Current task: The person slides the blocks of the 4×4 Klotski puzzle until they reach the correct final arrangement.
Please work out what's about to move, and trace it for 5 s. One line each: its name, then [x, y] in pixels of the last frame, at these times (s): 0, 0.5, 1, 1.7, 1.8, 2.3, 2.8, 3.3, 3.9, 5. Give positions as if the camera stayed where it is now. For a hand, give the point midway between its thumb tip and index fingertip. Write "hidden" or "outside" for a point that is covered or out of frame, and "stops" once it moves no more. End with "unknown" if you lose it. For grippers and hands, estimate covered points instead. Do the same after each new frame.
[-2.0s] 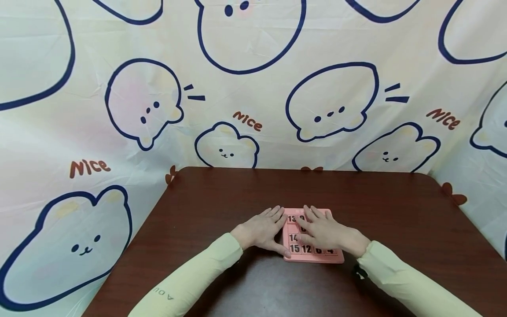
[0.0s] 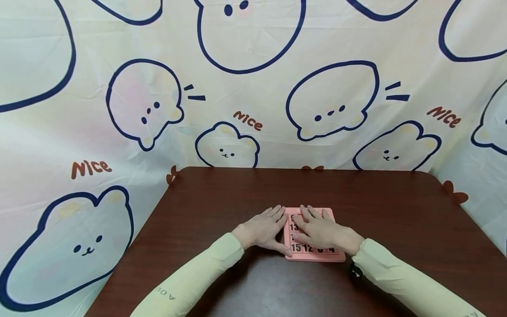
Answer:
pink tile number 1: hidden hidden hidden hidden hidden [324, 218] [318, 218] [314, 218] stops
right hand: [287, 225] [299, 222] [309, 224] [301, 223] [306, 222] [319, 224] [312, 226] [309, 227] [321, 238] [319, 232]

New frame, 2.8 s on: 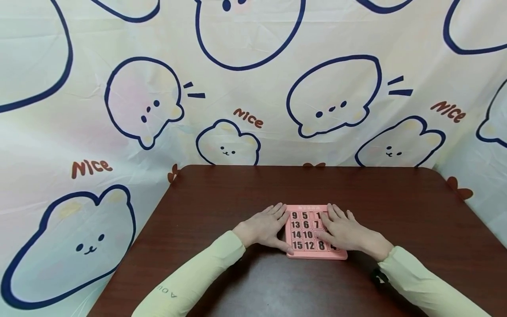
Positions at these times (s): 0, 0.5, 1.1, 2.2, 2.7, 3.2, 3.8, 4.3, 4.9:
pink tile number 3: hidden hidden [329, 235] [329, 235] [329, 235] [327, 225] stops
pink tile number 4: [334, 247] [334, 247] [334, 247] [334, 247] [334, 247] [333, 246] [333, 245] [330, 234] [330, 234]
right hand: [313, 223] [310, 225] [322, 236] [320, 230] [324, 246] [321, 234] [327, 256] [323, 246] [314, 257]

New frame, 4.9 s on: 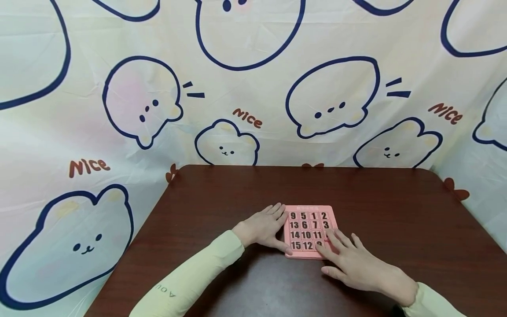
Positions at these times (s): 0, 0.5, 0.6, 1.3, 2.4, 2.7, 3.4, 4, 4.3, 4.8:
pink tile number 15: [296, 246] [296, 246] [296, 246] [296, 246] [296, 246] [296, 246] [308, 245] stops
pink tile number 8: [319, 246] [331, 245] [331, 245] hidden hidden hidden hidden hidden hidden hidden
pink tile number 12: [308, 246] [308, 246] [308, 246] [308, 246] hidden hidden [320, 246] stops
right hand: [313, 257] [327, 256] [328, 256] [300, 256] [296, 254] [293, 256] [308, 254] [292, 238] [293, 243] [294, 247]

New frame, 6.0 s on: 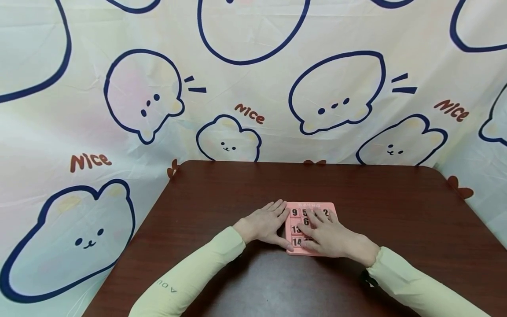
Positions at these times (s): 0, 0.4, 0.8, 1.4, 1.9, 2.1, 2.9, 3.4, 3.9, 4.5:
pink tile number 5: [305, 212] [305, 212] [305, 212] [305, 212] [305, 212] [305, 212] [299, 212] [295, 213] stops
right hand: [294, 234] [295, 227] [293, 217] [293, 221] [293, 229] [294, 231] [296, 221] [292, 221] [312, 220] [299, 221]

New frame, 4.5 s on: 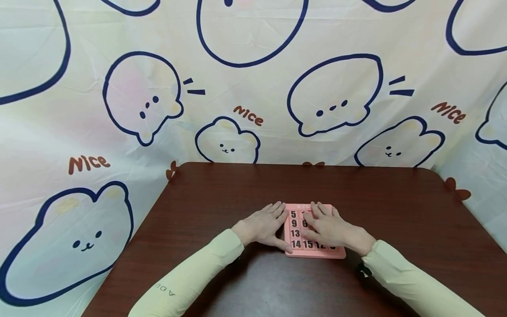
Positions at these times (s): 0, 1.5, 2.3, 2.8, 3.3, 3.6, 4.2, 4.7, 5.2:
right hand: [298, 222] [306, 222] [319, 236] [317, 225] [319, 240] unknown

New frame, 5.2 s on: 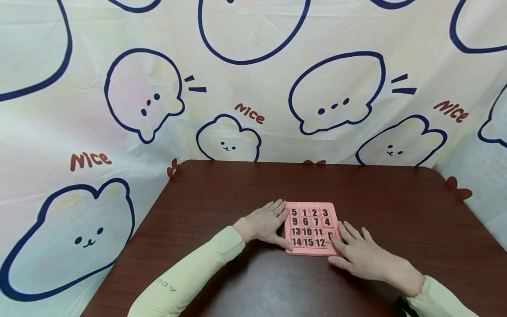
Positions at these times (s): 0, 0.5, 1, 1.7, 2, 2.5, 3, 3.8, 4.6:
pink tile number 15: [309, 242] [309, 242] [309, 242] [309, 242] [309, 242] [313, 242] [320, 242] hidden hidden
pink tile number 14: [297, 242] [297, 242] [297, 242] [297, 242] [297, 242] [297, 242] [297, 242] [298, 242] [308, 243]
pink tile number 12: [321, 242] [321, 242] [326, 242] [332, 242] [332, 242] [332, 242] [332, 242] hidden hidden
right hand: [324, 248] [312, 245] [316, 253] [313, 251] [303, 253] [310, 254] [317, 251] [293, 253] [298, 241]

